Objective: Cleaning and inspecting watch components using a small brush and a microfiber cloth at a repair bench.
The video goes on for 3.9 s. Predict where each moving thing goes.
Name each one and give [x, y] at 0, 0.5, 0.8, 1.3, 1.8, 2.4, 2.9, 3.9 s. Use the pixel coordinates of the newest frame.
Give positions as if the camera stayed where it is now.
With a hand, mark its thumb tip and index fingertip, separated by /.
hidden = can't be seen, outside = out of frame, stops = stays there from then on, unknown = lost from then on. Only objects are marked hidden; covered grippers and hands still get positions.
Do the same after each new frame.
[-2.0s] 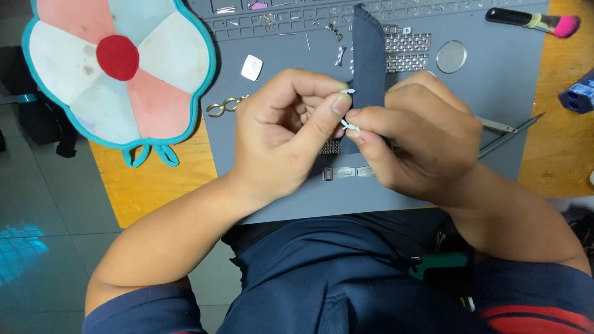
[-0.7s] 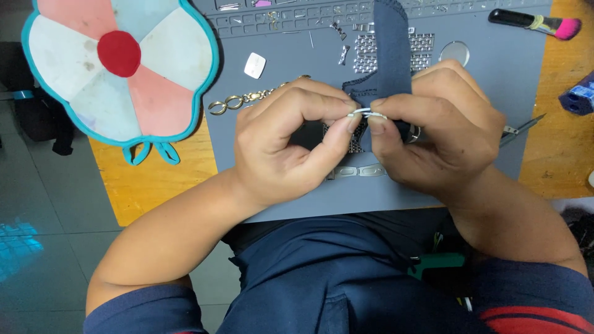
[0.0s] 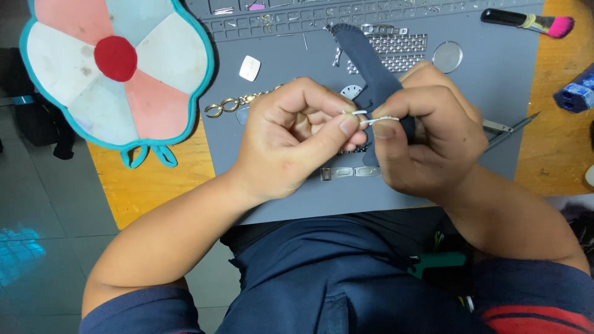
dark blue microfiber cloth: [373, 74] [372, 74] [366, 87] [400, 96] [500, 56] [496, 65] [493, 61] [506, 52]
small silver metal watch piece: [369, 118] [360, 108] [360, 122] [353, 91] hidden hidden hidden hidden
left hand: [350, 127]/[344, 121] [349, 122]/[349, 114] [352, 132]/[351, 129] [350, 94]/[335, 98] outside [316, 93]/[303, 83] [305, 85]/[299, 82] outside
right hand: [384, 118]/[384, 114] [367, 106]/[367, 96] [362, 118]/[362, 106] [423, 112]/[428, 78] outside/[577, 18] outside/[562, 38] [583, 45]/[550, 36] outside/[574, 31]

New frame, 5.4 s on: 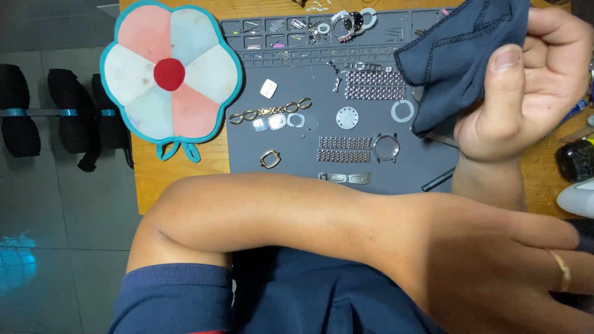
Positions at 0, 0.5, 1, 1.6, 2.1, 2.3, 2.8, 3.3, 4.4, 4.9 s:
dark blue microfiber cloth: [457, 65] [458, 71] [452, 73] [451, 75] [489, 78] [482, 84] [437, 63] [355, 97] [348, 121] [348, 112]
round watch dial with movement: [346, 118] [346, 118] [346, 118] [346, 118] [346, 118] [346, 118] [354, 115] [344, 110] [337, 105] [338, 109]
left hand: [556, 324]/[542, 317] [517, 329]/[550, 281] [527, 322]/[565, 301] [536, 307]/[542, 307] [354, 140]/[373, 112] [342, 114]/[358, 87] [353, 115]/[356, 112] [346, 113]/[344, 105] [335, 110]/[332, 108] [339, 116]/[336, 111]
right hand: [506, 49]/[527, 22] [508, 59]/[525, 22] [502, 62]/[527, 33] [500, 69]/[517, 40] [549, 53]/[530, 64] [542, 51]/[509, 61] [466, 70]/[475, 59] [349, 123]/[364, 110] [354, 105]/[357, 96] [347, 109]/[354, 96]

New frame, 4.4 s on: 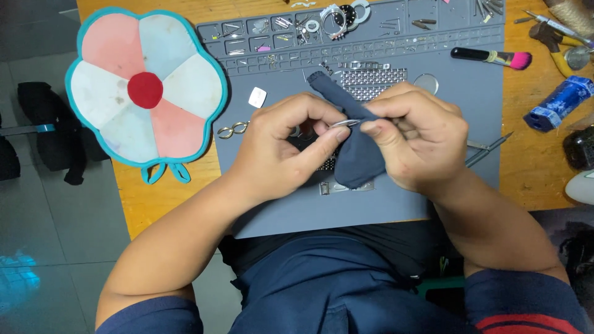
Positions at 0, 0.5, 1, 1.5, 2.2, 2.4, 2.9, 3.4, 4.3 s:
dark blue microfiber cloth: [357, 139] [357, 130] [361, 128] [349, 111] [365, 128] [363, 129] [348, 107] [338, 106] [333, 98]
left hand: [343, 130]/[340, 128] [348, 135]/[345, 131] [344, 133]/[341, 129] [345, 130]/[344, 130] [345, 140]/[350, 123] [343, 134]/[347, 131] [344, 143]/[349, 113] [330, 127]/[343, 92] [332, 123]/[337, 88]
right hand: [364, 122]/[366, 110] [356, 127]/[363, 111] [354, 125]/[367, 109] [353, 129]/[366, 113] [358, 123]/[370, 107] [363, 123]/[364, 110] [359, 123]/[365, 110] [351, 140]/[352, 131] [351, 128]/[353, 122]

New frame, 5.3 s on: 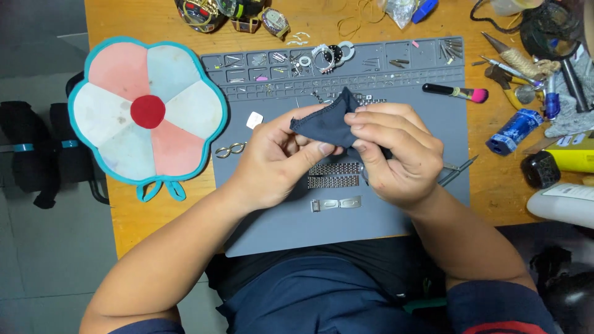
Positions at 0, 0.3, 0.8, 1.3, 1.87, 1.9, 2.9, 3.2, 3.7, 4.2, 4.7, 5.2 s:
dark blue microfiber cloth: [329, 122] [325, 123] [347, 132] [344, 143] [348, 134] [350, 135] [335, 126] [452, 107] [456, 145] [351, 158] [476, 111] [476, 102]
round watch dial with movement: hidden hidden [342, 148] [336, 140] [329, 131] [333, 135] [326, 134] [326, 132] [347, 153] [342, 171] [342, 173] [333, 169]
left hand: [328, 149]/[331, 111] [326, 143]/[331, 107] [339, 158]/[344, 130] [337, 158]/[338, 122] [328, 150]/[329, 112] [333, 154]/[333, 117] [327, 151]/[332, 118] [327, 150]/[335, 119] [345, 166]/[353, 135] [348, 177]/[346, 151] [348, 183]/[338, 161] [337, 179]/[323, 162]
right hand: [358, 135]/[355, 128] [343, 144]/[345, 138] [361, 135]/[363, 127] [350, 153]/[346, 136] [360, 145]/[354, 132] [363, 143]/[359, 130] [347, 158]/[339, 143] [516, 92]/[544, 63] [470, 132]/[481, 114] [381, 182]/[365, 180] [462, 125]/[493, 85] [432, 153]/[431, 129]

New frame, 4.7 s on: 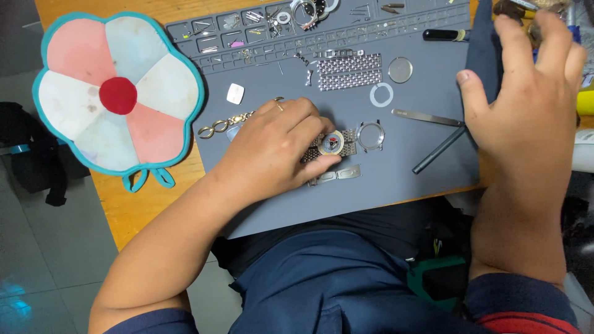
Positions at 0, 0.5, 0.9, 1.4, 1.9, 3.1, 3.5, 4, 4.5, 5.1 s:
dark blue microfiber cloth: [483, 56] [478, 42] stops
round watch dial with movement: [331, 143] [324, 139] [323, 135] [320, 144] [313, 143] [316, 142] [317, 142] [318, 131] [319, 111] [320, 110]
metal tweezers: [429, 118] [429, 118] [433, 78] outside hidden outside [285, 0] [279, 2] [382, 1] [382, 89]
tiny silver watch part: hidden hidden hidden hidden hidden hidden [265, 18] [260, 13] [329, 28] [323, 96]
left hand: [339, 154]/[326, 130] [329, 150]/[311, 133] [332, 148]/[314, 127] [326, 160]/[307, 143] [320, 148]/[295, 143] [322, 154]/[298, 143] [323, 152]/[298, 141] [324, 142]/[301, 133] [322, 127]/[317, 98] [311, 98]/[335, 105]
right hand: [465, 74]/[501, 20] [433, 110]/[431, 83] [426, 81]/[422, 66] [301, 19]/[305, 5] outside [276, 13]/[279, 6] [275, 13]/[277, 7] outside [342, 27]/[357, 17] [348, 103]/[366, 84]

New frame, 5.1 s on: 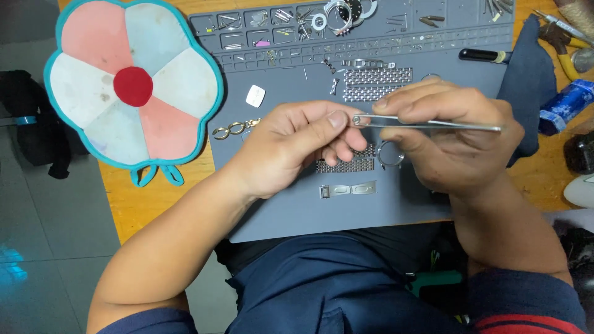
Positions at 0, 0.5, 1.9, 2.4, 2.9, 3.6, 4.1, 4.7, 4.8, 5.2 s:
dark blue microfiber cloth: [527, 83] [527, 83] [527, 88] [346, 131] [349, 143] [359, 187] [393, 202] [393, 195] [378, 188] [363, 178]
metal tweezers: [425, 123] [546, 126] [476, 123] stops
tiny silver watch part: [356, 120] hidden hidden hidden hidden [361, 170] hidden hidden hidden hidden
left hand: [343, 119]/[365, 128] [341, 117]/[355, 123] [340, 146]/[356, 146] [340, 137]/[352, 130] [342, 158]/[358, 148] [354, 175]/[344, 113] [349, 158]/[351, 153] [342, 156]/[356, 146] [341, 155]/[356, 143] [345, 164]/[353, 144]
right hand: [383, 130]/[407, 114] [498, 126]/[531, 87] [570, 65]/[506, 11] [367, 130]/[341, 112] [357, 149]/[351, 143] [373, 171]/[359, 161] [385, 139]/[381, 164] [398, 146]/[387, 164] [388, 151]/[378, 158] [378, 146]/[374, 146]

